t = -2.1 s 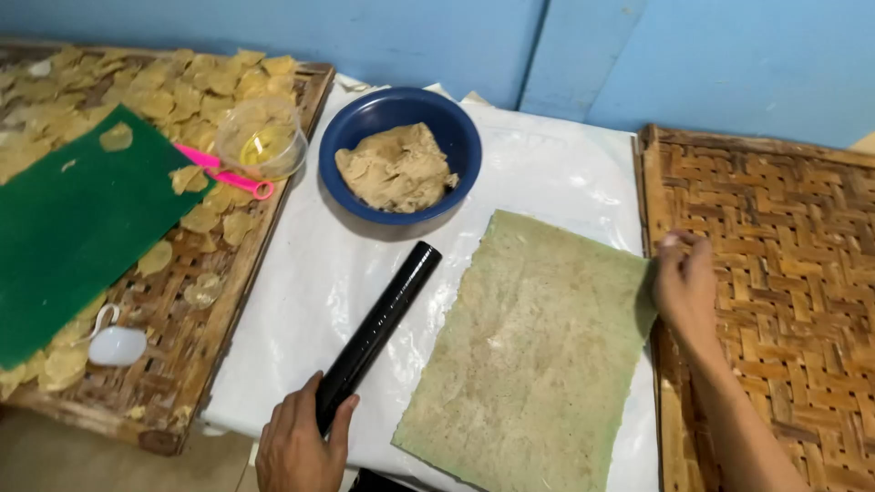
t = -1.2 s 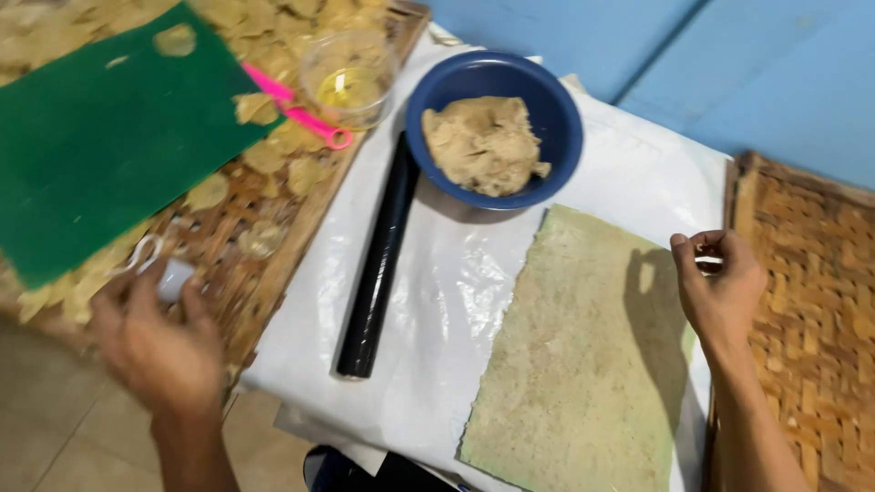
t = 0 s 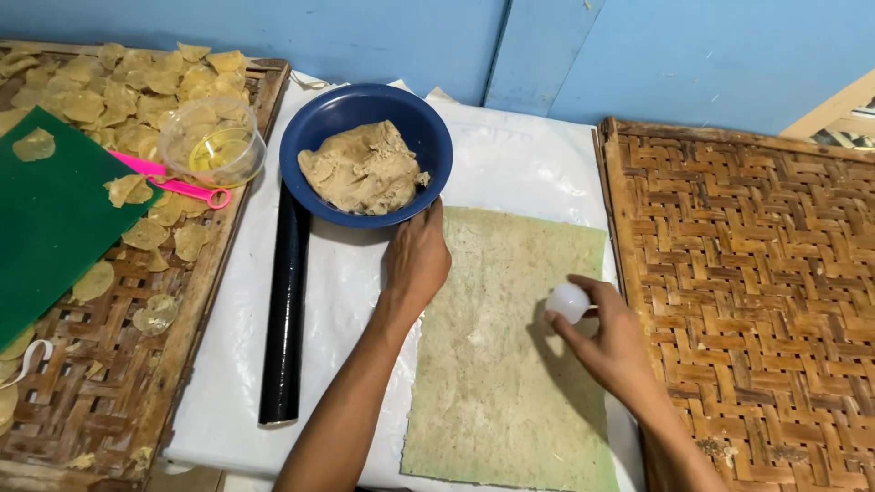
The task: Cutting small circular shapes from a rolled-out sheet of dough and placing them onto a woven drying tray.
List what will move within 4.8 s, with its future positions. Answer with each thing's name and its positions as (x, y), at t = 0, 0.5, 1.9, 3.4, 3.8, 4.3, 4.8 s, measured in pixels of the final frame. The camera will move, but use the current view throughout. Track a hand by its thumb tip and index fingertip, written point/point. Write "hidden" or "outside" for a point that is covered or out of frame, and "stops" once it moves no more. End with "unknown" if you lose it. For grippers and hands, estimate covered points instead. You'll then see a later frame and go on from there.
small white round cutter: (567, 303) (506, 270) (439, 241) (499, 222) (506, 236) (500, 233) (538, 232)
green mat with rolled dough: (511, 344) (528, 352) (518, 350) stops
left hand: (430, 238)/(432, 197) (419, 233)/(445, 222) (411, 237)/(434, 231) stops
right hand: (557, 319)/(575, 281) (494, 283)/(519, 248) (442, 249)/(453, 232) (493, 231)/(506, 210) (502, 248)/(511, 224) (494, 243)/(509, 231) (535, 243)/(546, 223)

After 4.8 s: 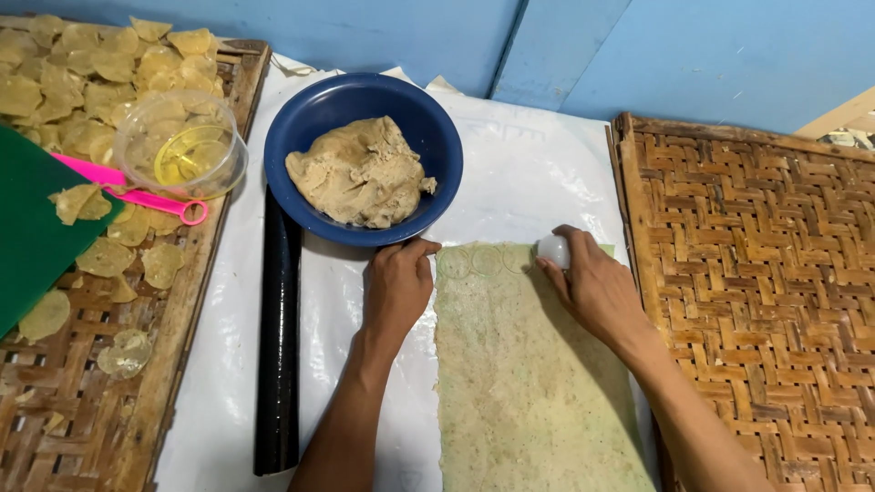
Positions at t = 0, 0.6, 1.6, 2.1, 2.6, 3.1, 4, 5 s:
small white round cutter: (554, 251) (544, 252) (572, 261) (567, 253) (629, 258) (593, 258) (561, 278) (454, 303)
right hand: (549, 262)/(559, 238) (529, 259)/(546, 250) (566, 270)/(575, 249) (561, 261)/(573, 254) (621, 265)/(635, 244) (591, 267)/(594, 246) (553, 292)/(563, 259) (445, 314)/(469, 293)

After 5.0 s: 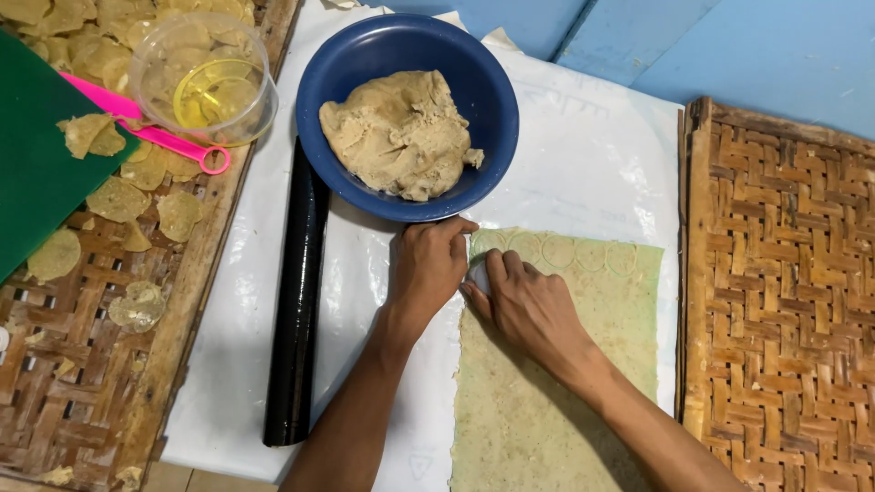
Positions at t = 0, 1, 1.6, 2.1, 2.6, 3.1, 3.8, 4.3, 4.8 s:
small white round cutter: (481, 276) (521, 278) (516, 273) (558, 286) (553, 278) (604, 283) (587, 280) (626, 275) (618, 289)
right hand: (470, 287)/(498, 267) (509, 291)/(528, 261) (508, 285)/(528, 261) (547, 296)/(564, 269) (541, 284)/(564, 272) (592, 293)/(612, 269) (578, 286)/(599, 275) (619, 282)/(634, 269) (608, 294)/(625, 284)

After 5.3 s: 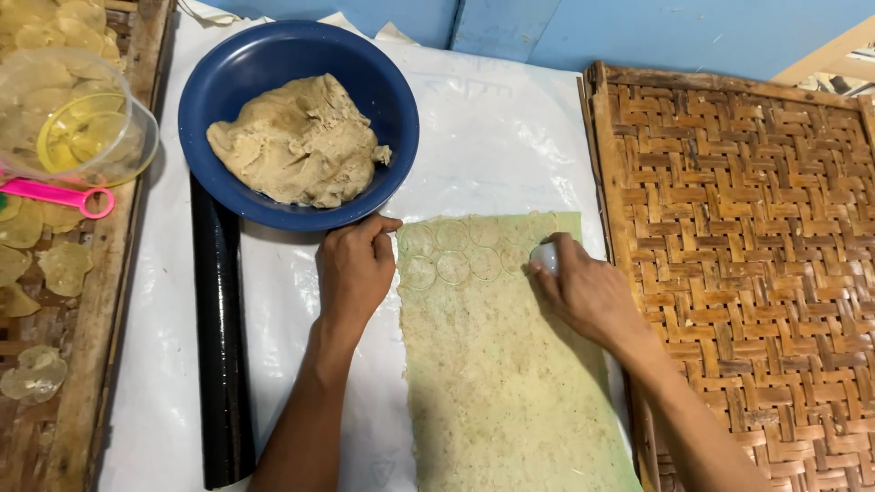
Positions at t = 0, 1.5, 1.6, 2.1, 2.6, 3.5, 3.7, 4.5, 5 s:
small white round cutter: (544, 258) (461, 304) (431, 312) (416, 307) (453, 298) (450, 300) (448, 297) (484, 295) (483, 297)
right hand: (540, 265)/(552, 257) (449, 323)/(460, 285) (421, 331)/(432, 290) (407, 321)/(426, 294) (441, 312)/(455, 283) (436, 311)/(456, 283) (437, 316)/(456, 283) (467, 304)/(494, 286) (471, 308)/(488, 282)

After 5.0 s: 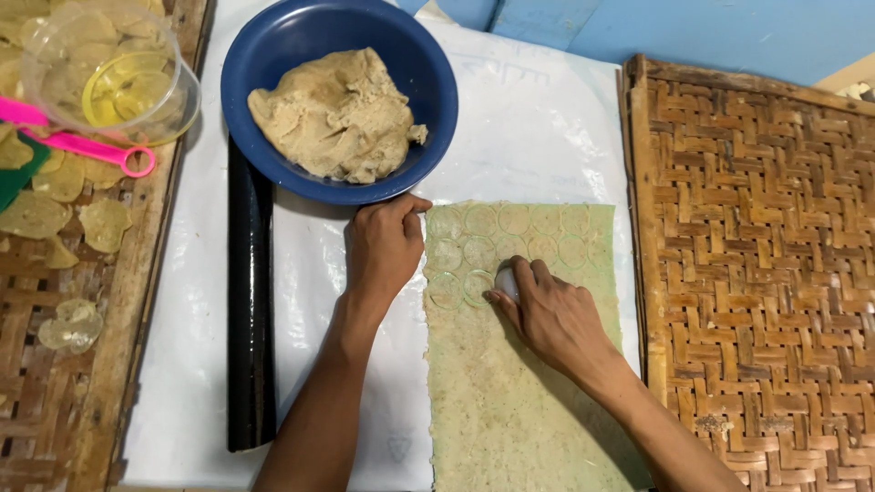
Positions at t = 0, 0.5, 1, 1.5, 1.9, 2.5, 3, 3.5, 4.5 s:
small white round cutter: (509, 282) (554, 279) (542, 281) (576, 271) (578, 279) (577, 279) (607, 285) (603, 283) (450, 329)
right hand: (497, 291)/(514, 267) (545, 295)/(556, 265) (535, 283)/(550, 273) (567, 280)/(581, 266) (570, 283)/(583, 266) (571, 282)/(580, 273) (599, 291)/(614, 276) (592, 288)/(609, 277) (433, 341)/(464, 317)

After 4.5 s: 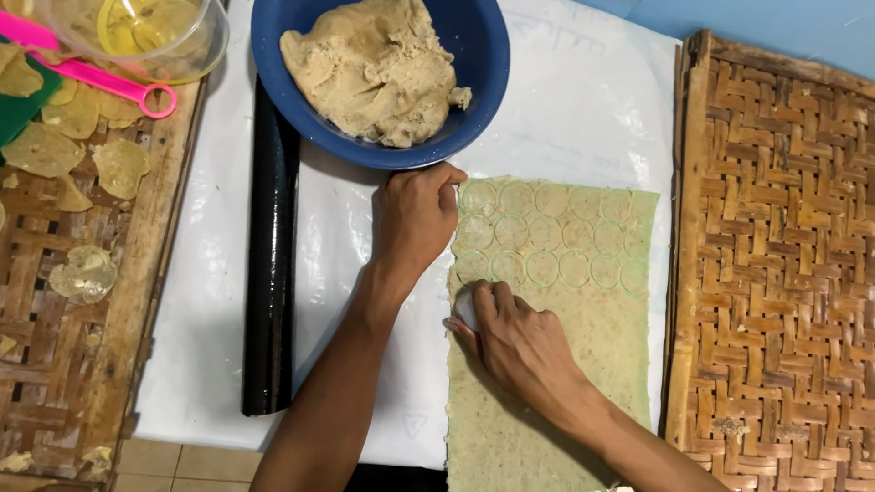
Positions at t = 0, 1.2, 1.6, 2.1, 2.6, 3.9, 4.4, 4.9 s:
small white round cutter: (469, 305) hidden (561, 355) (522, 254) (516, 245) (550, 250) (548, 251) (600, 259)
green mat with rolled dough: (551, 333) (548, 315) (565, 287) stops
left hand: (441, 192)/(457, 183) (444, 189)/(473, 169) (446, 191)/(469, 170) (445, 188)/(465, 170) (442, 184)/(466, 153) stops
right hand: (450, 316)/(484, 294) (472, 491)/(499, 462) (547, 372)/(566, 330) (514, 266)/(532, 234) (505, 255)/(530, 231) (534, 256)/(560, 238) (539, 259)/(555, 235) (592, 266)/(608, 244)

